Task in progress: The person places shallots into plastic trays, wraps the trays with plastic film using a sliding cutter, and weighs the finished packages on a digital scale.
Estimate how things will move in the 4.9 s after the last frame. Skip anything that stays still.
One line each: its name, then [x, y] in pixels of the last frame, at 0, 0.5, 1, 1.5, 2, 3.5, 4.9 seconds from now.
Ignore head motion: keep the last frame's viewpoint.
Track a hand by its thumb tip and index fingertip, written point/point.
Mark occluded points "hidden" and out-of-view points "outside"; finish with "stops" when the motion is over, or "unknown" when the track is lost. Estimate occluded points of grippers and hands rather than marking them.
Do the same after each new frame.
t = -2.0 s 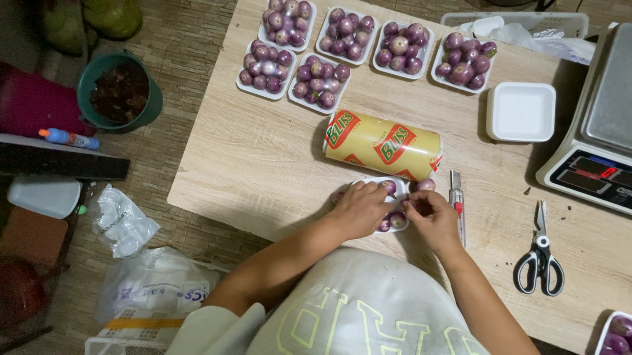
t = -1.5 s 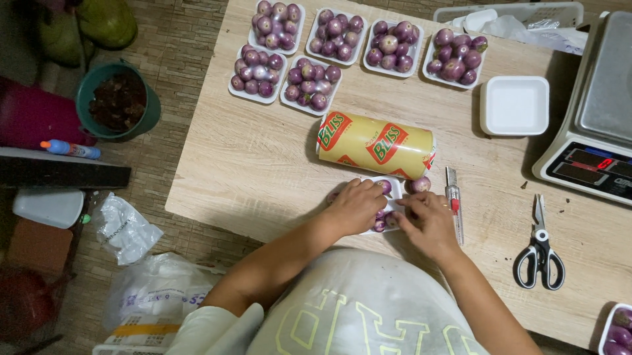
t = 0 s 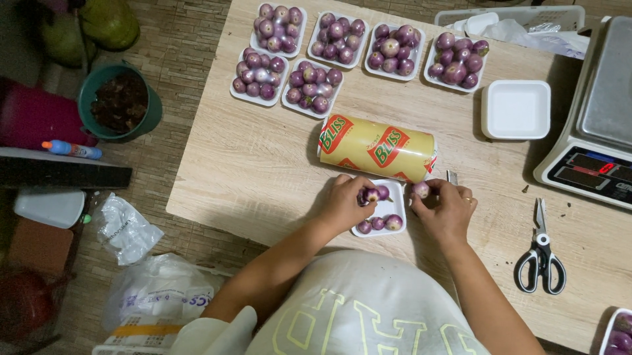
black and white scissors: [541, 249] [541, 249] [541, 249] [541, 249] [544, 248] outside [532, 257]
large pale purple shallot: [422, 189] [405, 201] [392, 207] hidden hidden [385, 208] [385, 208]
purple shallot with stem: [382, 192] [376, 204] [380, 202] [384, 200] [423, 211] [480, 311] hidden
glossy purple shallot: [369, 195] [358, 193] [365, 190] [366, 199] [404, 210] [465, 297] [350, 195]
left hand: [372, 208]/[368, 190] [372, 207]/[372, 189] [372, 203]/[363, 185] [390, 210]/[382, 197] [424, 218]/[426, 207] [482, 319]/[479, 305] [347, 203]/[352, 185]
right hand: [413, 197]/[429, 185] [405, 210]/[415, 195] [389, 215]/[400, 201] [512, 235]/[532, 231] [527, 276]/[548, 279] outside [377, 202]/[379, 188]

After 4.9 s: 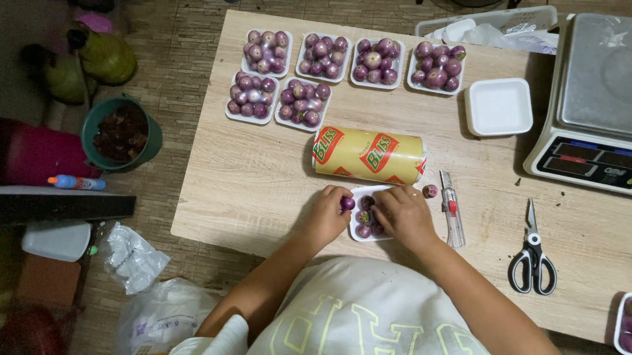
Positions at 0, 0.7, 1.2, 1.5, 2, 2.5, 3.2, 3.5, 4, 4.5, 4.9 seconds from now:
small purple shallot with calyx: [430, 191] [430, 191] [430, 191] [430, 191] [430, 192] [391, 209] [368, 209] stops
small dark purple shallot: [417, 212] [417, 212] [417, 212] [417, 212] [417, 212] [418, 213] [419, 213] [422, 212] [404, 218] [400, 210] [399, 211]
round purple shallot: hidden hidden hidden hidden [337, 212] [339, 215] [358, 224] [362, 224] [368, 225] stops
left hand: [346, 211]/[349, 193] [354, 210]/[361, 197] [356, 214]/[359, 197] [357, 213]/[361, 198] [340, 219]/[342, 202] [341, 224]/[341, 209] [359, 236]/[361, 215] [372, 234]/[382, 219] [355, 244]/[353, 219] [365, 244]/[360, 195] [362, 242]/[360, 193]
right hand: [375, 208]/[376, 195] [368, 213]/[370, 196] [369, 207]/[370, 193] [372, 205]/[372, 193] [426, 203]/[428, 186] [388, 214]/[394, 199] [417, 225]/[415, 207] [419, 221]/[425, 204] [402, 225]/[408, 208] stops

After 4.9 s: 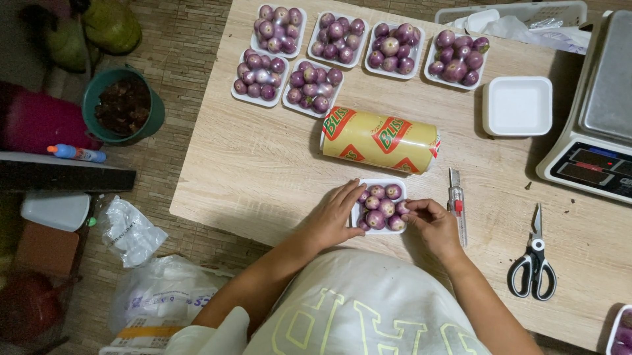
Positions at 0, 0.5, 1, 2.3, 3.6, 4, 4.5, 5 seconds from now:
yellow Bliss cling film roll: [380, 141] [380, 141] [380, 141] [380, 141] [395, 148] [395, 145] [395, 148] [398, 152]
left hand: [363, 236]/[365, 186] [357, 234]/[365, 184] [364, 236]/[374, 199] [365, 232]/[374, 201] [349, 168]/[340, 136] [352, 163]/[344, 135] [371, 155]/[382, 103] [395, 138]/[395, 130]
right hand: [403, 218]/[409, 205] [401, 217]/[408, 201] [389, 199]/[385, 190] [380, 195]/[378, 186] [427, 177]/[440, 161] [369, 159]/[373, 145] [377, 128]/[382, 128] [420, 154]/[422, 155]

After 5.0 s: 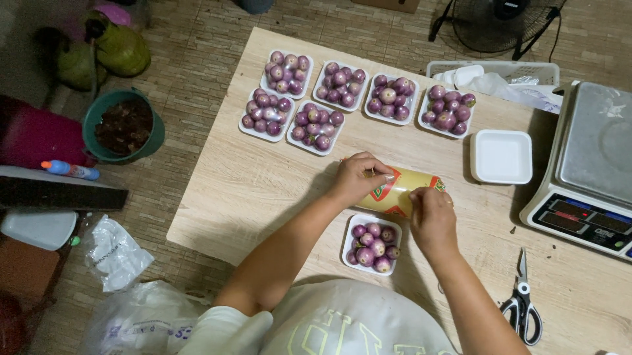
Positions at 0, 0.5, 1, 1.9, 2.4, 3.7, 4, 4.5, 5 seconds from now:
yellow Bliss cling film roll: [393, 192] [389, 198] [391, 205] [390, 217] [387, 211] [387, 203] stops
left hand: [391, 179]/[391, 171] [362, 181]/[363, 178] [362, 181]/[367, 177] [388, 165]/[395, 160] [348, 298]/[349, 286] [338, 254]/[341, 248] [341, 240]/[338, 237] [347, 232]/[355, 230] [375, 231]/[362, 223]
right hand: [414, 195]/[415, 196] [432, 203]/[432, 197] [441, 201]/[440, 198] [495, 213]/[501, 209] [432, 304]/[428, 291] [397, 269]/[399, 264] [395, 266]/[406, 256] [408, 253]/[413, 248] [389, 235]/[392, 228]

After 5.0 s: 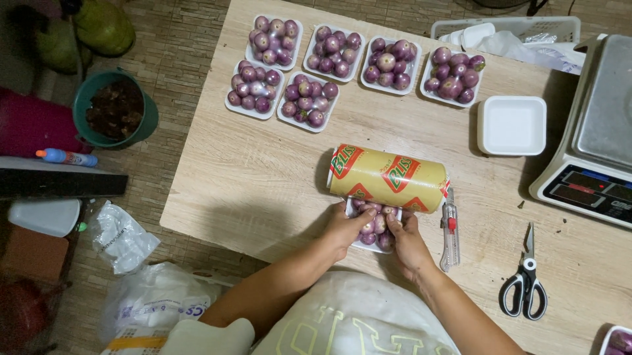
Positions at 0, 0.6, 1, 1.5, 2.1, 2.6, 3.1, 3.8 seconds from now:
white foam tray: [374, 225] [376, 246] [392, 267] [395, 219] [390, 197] [394, 177] [394, 182] [386, 170]
yellow Bliss cling film roll: [388, 179] [388, 179] [377, 223] [369, 260] [374, 254] stops
clear and red utility knife: [450, 228] [450, 228] [450, 228] [450, 228] [450, 228] [487, 239] [382, 229] [476, 239]
large pale purple shallot: [380, 224] [384, 245] hidden hidden hidden hidden hidden hidden
left hand: [375, 211]/[361, 204] [375, 231]/[368, 222] [376, 269]/[372, 231] [383, 263]/[394, 206] [380, 225]/[387, 183] [383, 200]/[391, 161] [384, 203]/[392, 167] [376, 193]/[382, 153]
right hand: [389, 215]/[393, 208] [398, 235]/[397, 225] [408, 260]/[422, 231] [419, 208]/[423, 195] [468, 216]/[475, 205] [473, 260]/[486, 248] [393, 249]/[398, 234] [473, 247]/[484, 241]

